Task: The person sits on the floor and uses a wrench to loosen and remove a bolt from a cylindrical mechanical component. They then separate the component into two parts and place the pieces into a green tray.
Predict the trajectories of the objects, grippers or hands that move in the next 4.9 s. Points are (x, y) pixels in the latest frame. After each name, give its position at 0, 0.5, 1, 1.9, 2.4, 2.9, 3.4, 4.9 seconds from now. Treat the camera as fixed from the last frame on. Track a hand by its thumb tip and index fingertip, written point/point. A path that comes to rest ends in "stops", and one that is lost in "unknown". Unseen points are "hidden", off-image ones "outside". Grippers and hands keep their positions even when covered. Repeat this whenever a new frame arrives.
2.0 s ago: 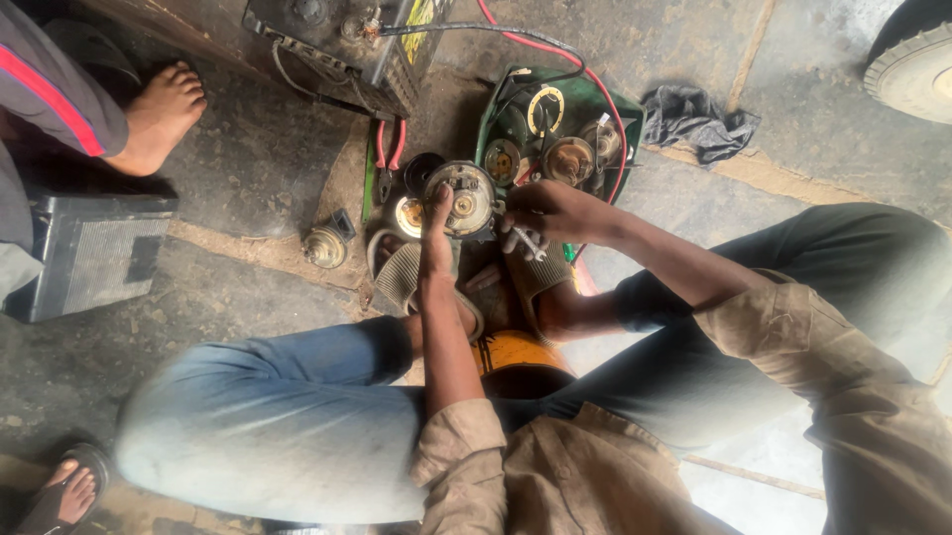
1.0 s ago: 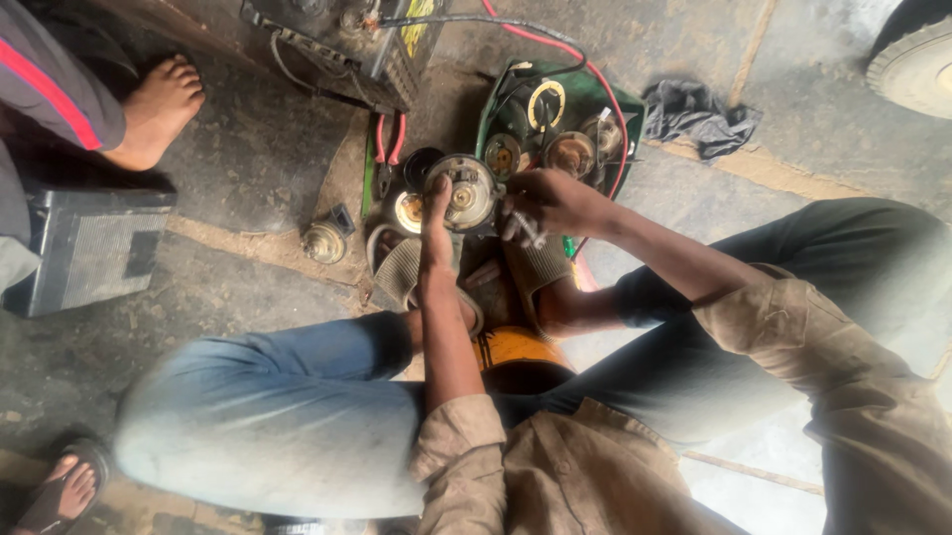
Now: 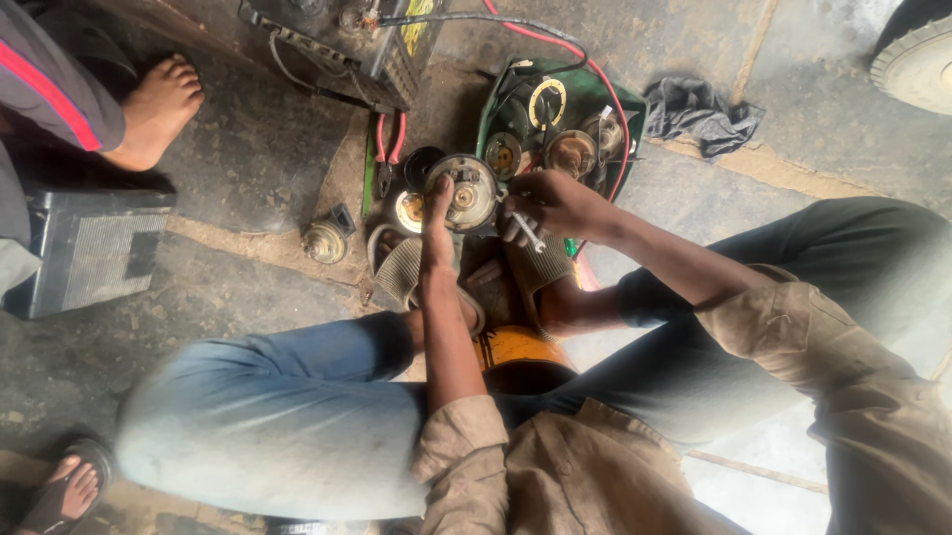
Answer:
small steel wrench: (527, 230) (521, 212) (516, 192) (506, 194) (503, 188) (504, 180) (495, 181) (488, 234)
round brass-coloured horn housing: (464, 195) (471, 197) (467, 201) (467, 202) (467, 202) (461, 195) (455, 199) (441, 189)
left hand: (440, 186)/(429, 181) (451, 183)/(452, 173) (452, 183)/(474, 178) (449, 177)/(468, 182) (449, 175)/(471, 181) (440, 173)/(470, 183) (434, 180)/(443, 182) (425, 180)/(406, 163)
right hand: (509, 202)/(507, 217) (526, 173)/(524, 162) (504, 215)/(497, 191) (490, 221)/(501, 209) (493, 215)/(490, 206) (490, 202)/(488, 200) (477, 207)/(478, 201) (476, 214)/(471, 235)

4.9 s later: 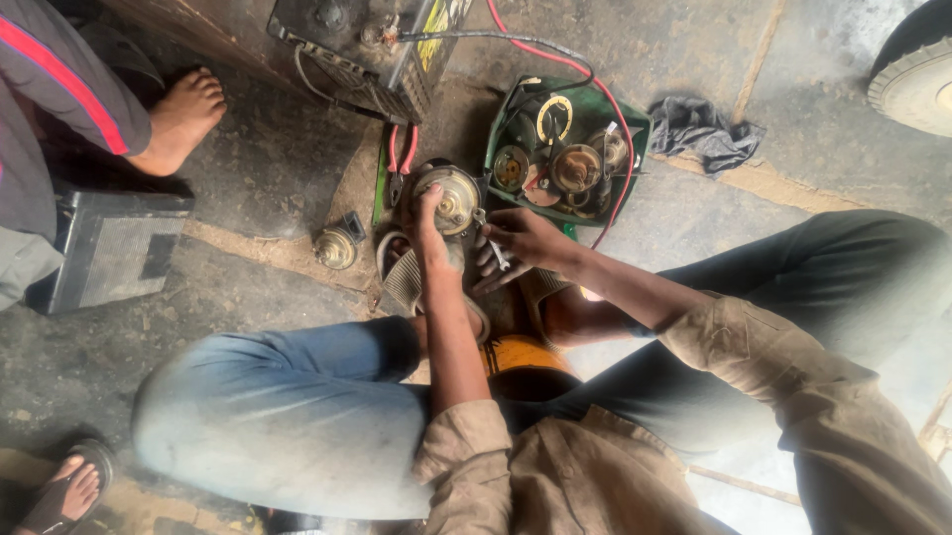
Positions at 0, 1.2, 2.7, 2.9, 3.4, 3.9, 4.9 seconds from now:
small steel wrench: (494, 245) (488, 249) hidden (501, 199) (506, 221) (512, 242) (490, 249)
left hand: (434, 191)/(415, 176) (435, 186)/(412, 175) (462, 192)/(448, 174) (454, 187)/(436, 172) (464, 189)/(439, 177) (452, 184)/(424, 173) (447, 181)/(409, 176)
right hand: (482, 225)/(478, 246) (480, 234)/(474, 242) (519, 194)/(506, 157) (506, 200)/(508, 204) (518, 205)/(507, 169) (496, 219)/(497, 229) (485, 222)/(477, 231)

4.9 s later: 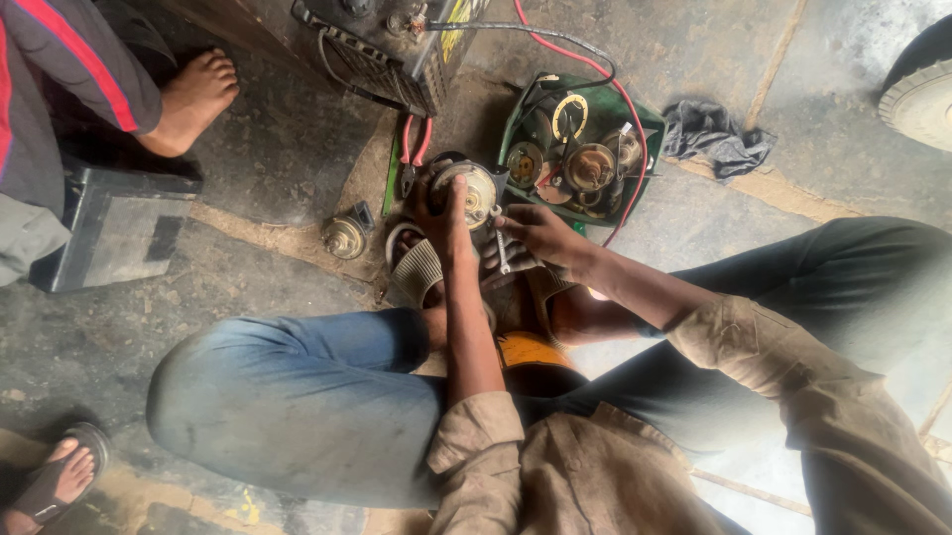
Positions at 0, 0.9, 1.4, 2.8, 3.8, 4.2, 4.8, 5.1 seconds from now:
small steel wrench: (501, 245) (512, 243) (510, 183) (511, 245) (514, 239) (516, 237) (517, 216) (518, 206)
left hand: (460, 176)/(421, 169) (455, 177)/(421, 171) (460, 179)/(429, 170) (454, 178)/(424, 168) (461, 178)/(436, 165) (459, 177)/(441, 163) (465, 178)/(447, 159) (458, 183)/(427, 170)
right hand: (498, 218)/(489, 227) (501, 221)/(499, 231) (519, 185)/(515, 189) (501, 221)/(496, 227) (512, 214)/(505, 186) (503, 215)/(499, 221) (508, 210)/(511, 180) (508, 200)/(503, 205)

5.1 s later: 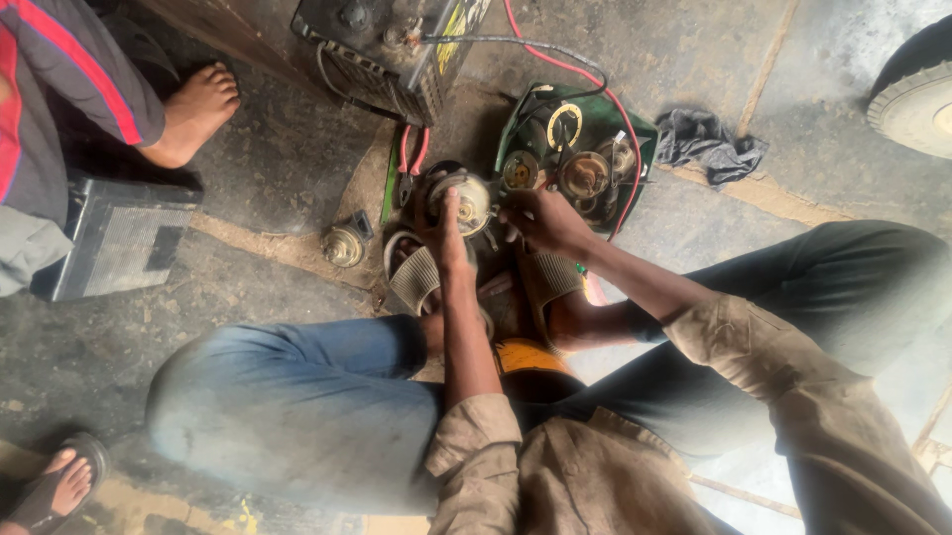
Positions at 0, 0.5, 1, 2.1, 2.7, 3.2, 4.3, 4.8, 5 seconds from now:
small steel wrench: (513, 214) (505, 246) hidden (512, 224) (515, 213) (512, 214) (511, 210) (508, 204) (507, 201)
left hand: (454, 192)/(423, 180) (452, 189)/(424, 182) (448, 181)/(428, 175) (462, 186)/(447, 186) (456, 191)/(451, 188) (455, 187)/(448, 185) stops
right hand: (503, 208)/(499, 214) (497, 216)/(492, 227) (518, 233)/(508, 194) (519, 227)/(510, 208) (500, 225)/(504, 205) (502, 227)/(504, 207) (495, 228)/(500, 213) stops

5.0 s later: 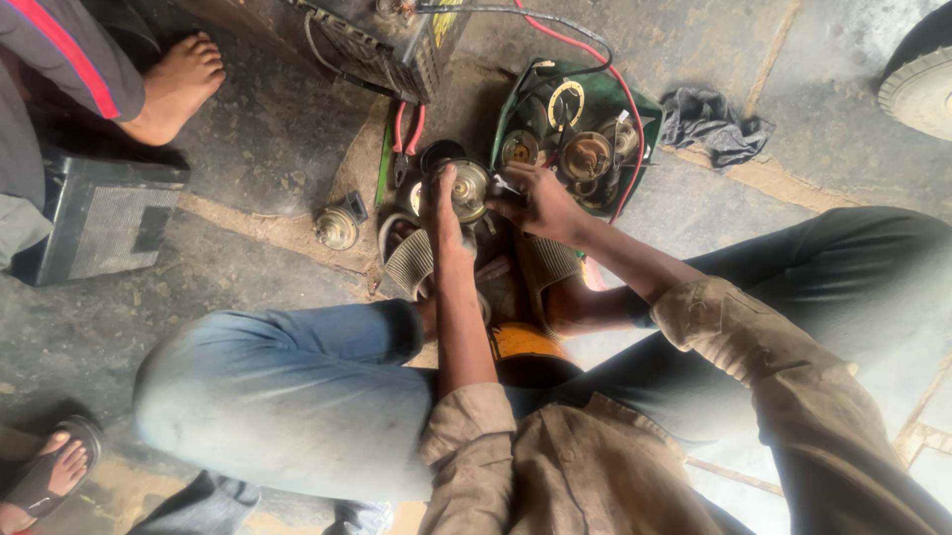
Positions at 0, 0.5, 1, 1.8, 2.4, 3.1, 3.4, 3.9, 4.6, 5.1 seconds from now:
round brass-coloured horn housing: (463, 190) (461, 189) (464, 190) (466, 197) (464, 201) (441, 208) (443, 197) (453, 182) (464, 187) (463, 190)
left hand: (446, 169)/(442, 162) (447, 170)/(441, 166) (449, 171)/(443, 168) (457, 175)/(451, 171) (456, 176)/(451, 173) (432, 176)/(413, 181) (419, 179)/(414, 192) (409, 172)/(424, 165) (402, 174)/(412, 166) (414, 169)/(437, 154)
right hand: (491, 207)/(503, 192) (494, 208)/(505, 193) (491, 206)/(496, 193) (491, 206)/(494, 188) (493, 216)/(496, 195) (489, 204)/(487, 189) (484, 202)/(492, 192) (454, 208)/(457, 155) (464, 225)/(465, 165) (474, 227)/(481, 150)

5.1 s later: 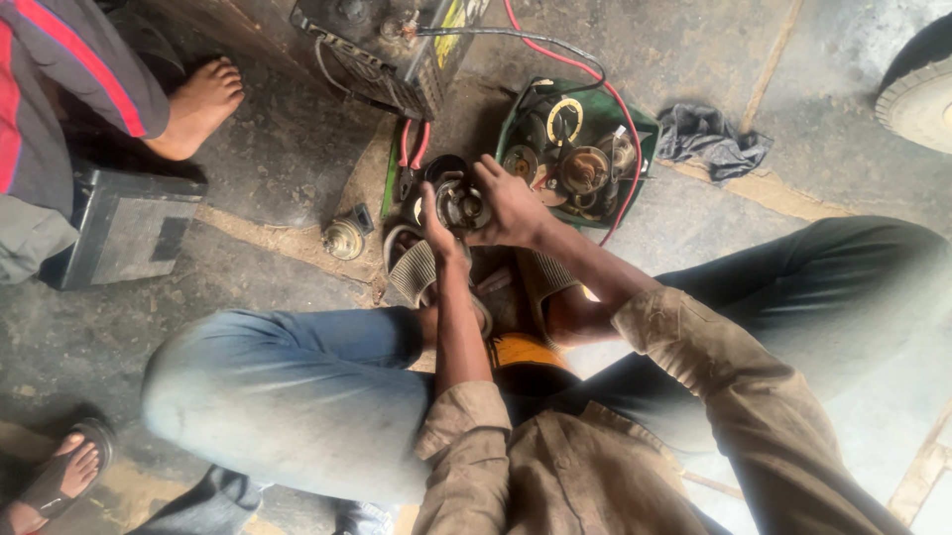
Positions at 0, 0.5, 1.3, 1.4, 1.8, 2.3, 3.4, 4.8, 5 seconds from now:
round brass-coloured horn housing: (463, 204) (487, 177) (513, 189) (520, 184) (521, 163) stops
black plastic horn base: (452, 210) (456, 211) (447, 209) (451, 208) (454, 208) (460, 207) (446, 203) (428, 212) (419, 219)
silver diaphragm disc: hidden (456, 208) (446, 207) (450, 206) (453, 206) (462, 205) (505, 163) (485, 244) (485, 244)
left hand: (416, 183)/(439, 170) (418, 188)/(436, 180) (412, 190)/(422, 178) (417, 186)/(427, 171) (414, 181)/(434, 170) (426, 173)/(456, 168) (396, 184)/(425, 164) (397, 194)/(399, 194) (383, 209)/(396, 199)
right hand: (474, 240)/(481, 166) (515, 164)/(486, 154) (515, 169)/(515, 159) (526, 164)/(525, 154) (492, 174)/(499, 159) (468, 217)/(467, 209) (508, 161)/(518, 173) (490, 215)/(491, 193) (494, 251)/(476, 232)

